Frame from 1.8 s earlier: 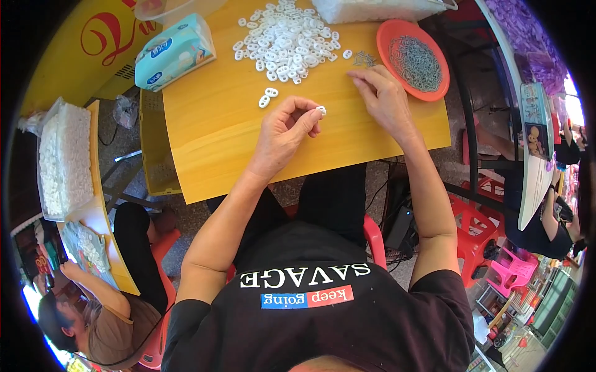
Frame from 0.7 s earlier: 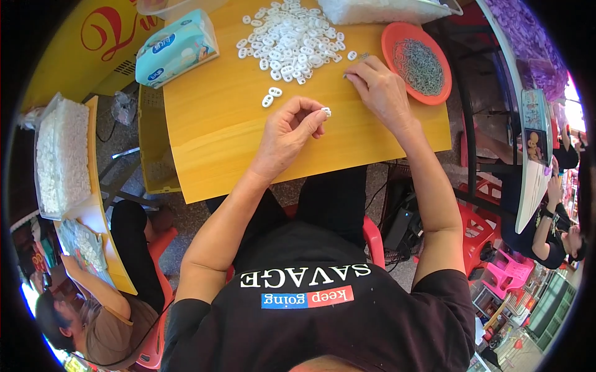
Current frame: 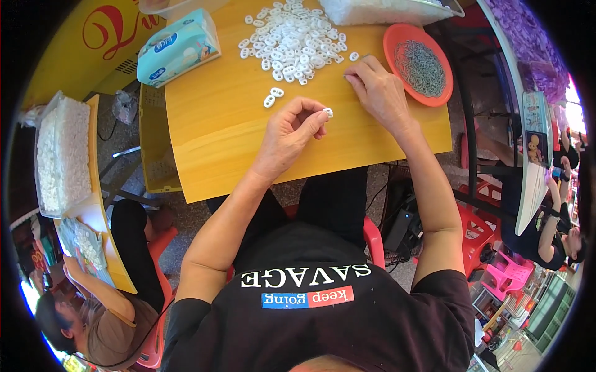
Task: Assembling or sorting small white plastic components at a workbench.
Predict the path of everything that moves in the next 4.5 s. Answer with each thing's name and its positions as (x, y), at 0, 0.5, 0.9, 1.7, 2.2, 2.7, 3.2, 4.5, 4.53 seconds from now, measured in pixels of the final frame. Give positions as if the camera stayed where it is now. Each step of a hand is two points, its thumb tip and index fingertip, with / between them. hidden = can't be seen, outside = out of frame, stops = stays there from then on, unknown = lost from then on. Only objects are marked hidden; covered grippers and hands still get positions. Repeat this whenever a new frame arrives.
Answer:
small white plastic inner piece: (328, 113) (328, 113) (327, 112) (315, 100) (316, 98) (314, 99) (315, 100) (305, 99) (304, 98)
small metal spring: (346, 77) (341, 83) (338, 84) (326, 100) (324, 98) (323, 98) hidden hidden hidden
left hand: (325, 114)/(325, 114) (325, 114)/(325, 114) (323, 114)/(324, 112) (312, 102)/(314, 100) (313, 100)/(314, 100) (313, 101)/(316, 102) (314, 103)/(315, 103) (307, 103)/(306, 104) (306, 101)/(305, 103)
right hand: (352, 77)/(354, 74) (362, 74)/(365, 70) (345, 84)/(345, 78) (334, 92)/(325, 87) (332, 95)/(321, 92) (329, 94)/(321, 92) (326, 93)/(323, 99) (314, 99)/(319, 102) (314, 98)/(319, 100)

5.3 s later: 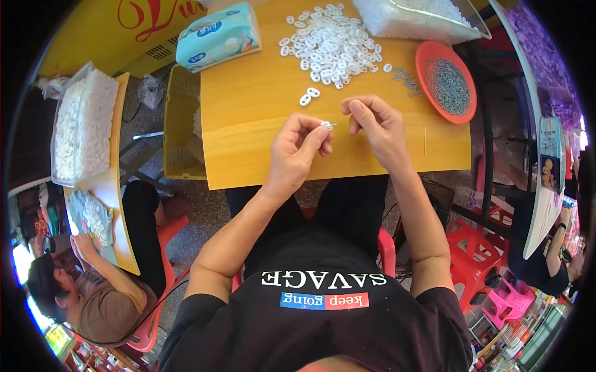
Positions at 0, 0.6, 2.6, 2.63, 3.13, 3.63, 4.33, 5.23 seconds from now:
small white plastic inner piece: (326, 126) (312, 121) (337, 111) (337, 110) (337, 128) (308, 142) (311, 124) (323, 125)
white oval two-hole plastic shell: (313, 92) (324, 101) (344, 108) (344, 108) (339, 124) (308, 139) (317, 119) (326, 120)
small metal spring: (333, 124) (319, 119) hidden hidden hidden hidden hidden hidden
left hand: (324, 127)/(323, 127) (310, 124)/(309, 123) (338, 112)/(339, 116) (338, 112)/(339, 116) (339, 130)/(345, 118) (308, 144)/(323, 134) (298, 126)/(310, 125) (317, 122)/(322, 132)
right hand: (351, 105)/(342, 106) (327, 104)/(324, 92) (351, 112)/(349, 103) (351, 113)/(349, 104) (352, 123)/(349, 93) (320, 141)/(319, 96) (327, 122)/(324, 96) (333, 121)/(324, 116)

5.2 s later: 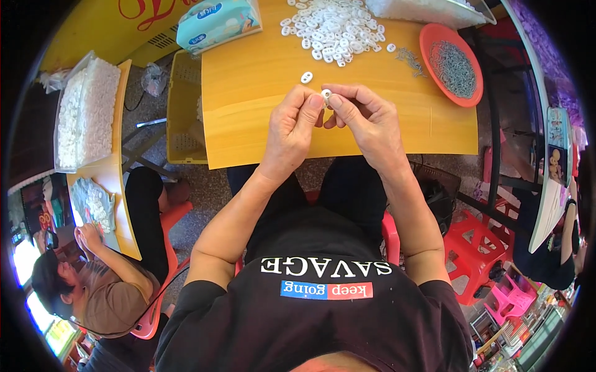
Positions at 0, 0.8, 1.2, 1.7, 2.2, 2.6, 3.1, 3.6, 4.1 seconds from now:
small white plastic inner piece: (324, 101) (330, 98) (332, 97) (333, 96) (344, 108) (327, 106) (309, 105) (334, 100) (344, 98)
white oval two-hole plastic shell: (327, 96) (348, 85) (350, 85) (351, 91) (352, 90) (352, 90) (352, 90) (359, 85) (355, 89)
small metal spring: hidden (336, 93) (338, 91) (338, 91) (347, 105) (330, 103) (312, 101) (339, 94) hidden
left hand: (318, 97)/(323, 108) (323, 94)/(328, 108) (325, 94)/(329, 107) (325, 91)/(330, 106) (336, 99)/(339, 116) (335, 107)/(335, 122) (305, 100)/(308, 114) (328, 94)/(330, 109) (339, 90)/(340, 107)
right hand: (334, 97)/(325, 92) (354, 86)/(347, 72) (361, 86)/(351, 73) (354, 95)/(358, 87) (356, 102)/(364, 98) (345, 110)/(352, 111) (362, 93)/(358, 82) (368, 81)/(356, 78) (365, 86)/(352, 78)

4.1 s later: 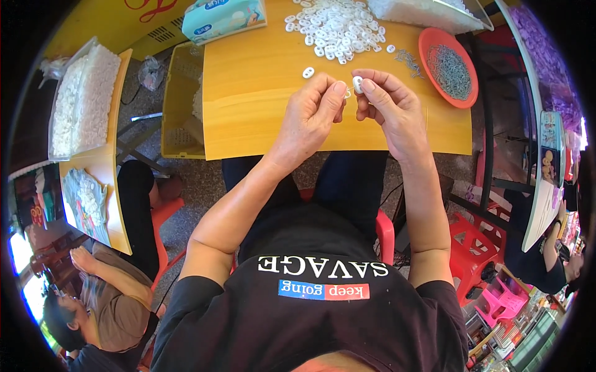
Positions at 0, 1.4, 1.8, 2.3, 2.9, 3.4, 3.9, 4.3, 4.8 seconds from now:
small white plastic inner piece: (346, 93) hidden hidden (339, 93) (334, 95) (330, 97) (315, 100) (297, 100) (165, 91)
white oval two-hole plastic shell: (358, 85) (349, 82) (344, 81) (342, 84) (335, 82) (335, 89) (317, 96) (298, 96) (165, 90)
left hand: (342, 85)/(342, 101) (339, 86)/(346, 98) (337, 85)/(345, 98) (329, 85)/(338, 99) (326, 83)/(333, 98) (317, 98)/(345, 77) (309, 104)/(341, 95) (290, 103)/(316, 95) (170, 88)/(168, 81)
right hand: (368, 82)/(354, 75) (356, 84)/(353, 74) (350, 84)/(348, 76) (350, 85)/(345, 75) (343, 84)/(339, 76) (348, 90)/(358, 52) (329, 101)/(351, 54) (310, 104)/(327, 59) (405, 78)/(405, 71)

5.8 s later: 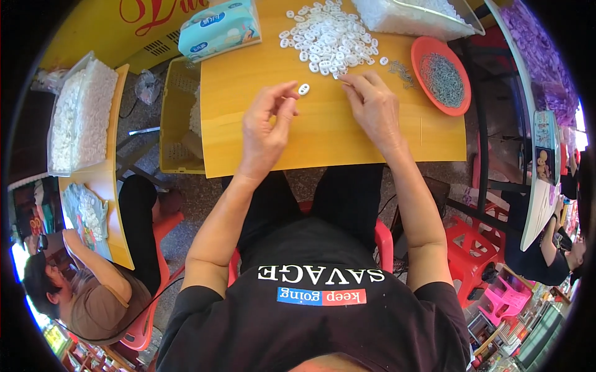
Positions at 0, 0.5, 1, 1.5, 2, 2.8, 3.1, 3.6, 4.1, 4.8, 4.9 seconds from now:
small white plastic inner piece: (343, 83) (339, 89) (337, 93) (359, 102) (349, 98) (352, 99) (352, 97) (351, 96) (344, 89) stops
small metal spring: hidden hidden hidden hidden hidden hidden hidden hidden (377, 79) (354, 90) (354, 90)
left hand: (290, 100)/(293, 85) (301, 104)/(306, 92) (322, 106)/(328, 93) (354, 110)/(355, 96) (346, 100)/(348, 95) (349, 100)/(351, 95) (348, 98)/(350, 94) (348, 95)/(350, 92) (342, 90)/(344, 90) (346, 92)/(349, 92) (347, 92)/(349, 92)
right hand: (349, 85)/(349, 80) (351, 93)/(352, 88) (343, 98)/(344, 91) (366, 109)/(362, 96) (395, 91)/(397, 80) (389, 85)/(392, 83) (391, 85)/(393, 84) (382, 83)/(384, 80) (378, 82)/(374, 74) (363, 83)/(356, 87) (363, 83)/(356, 87)

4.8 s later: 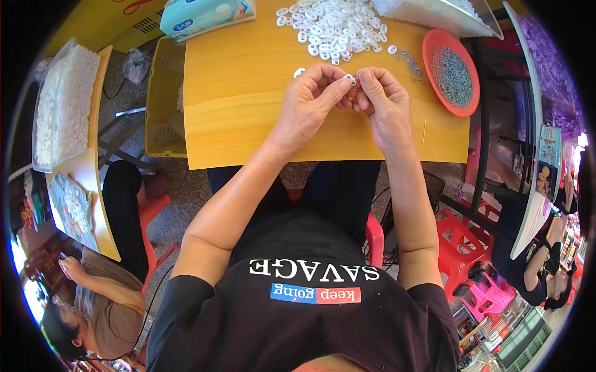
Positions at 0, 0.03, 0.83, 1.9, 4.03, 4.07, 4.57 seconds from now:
right hand: (367, 73)/(359, 75) (367, 72)/(359, 75) (359, 74)/(356, 77) (360, 74)/(357, 80) (360, 82)/(355, 83) (363, 82)/(360, 82) (361, 90)/(369, 90)

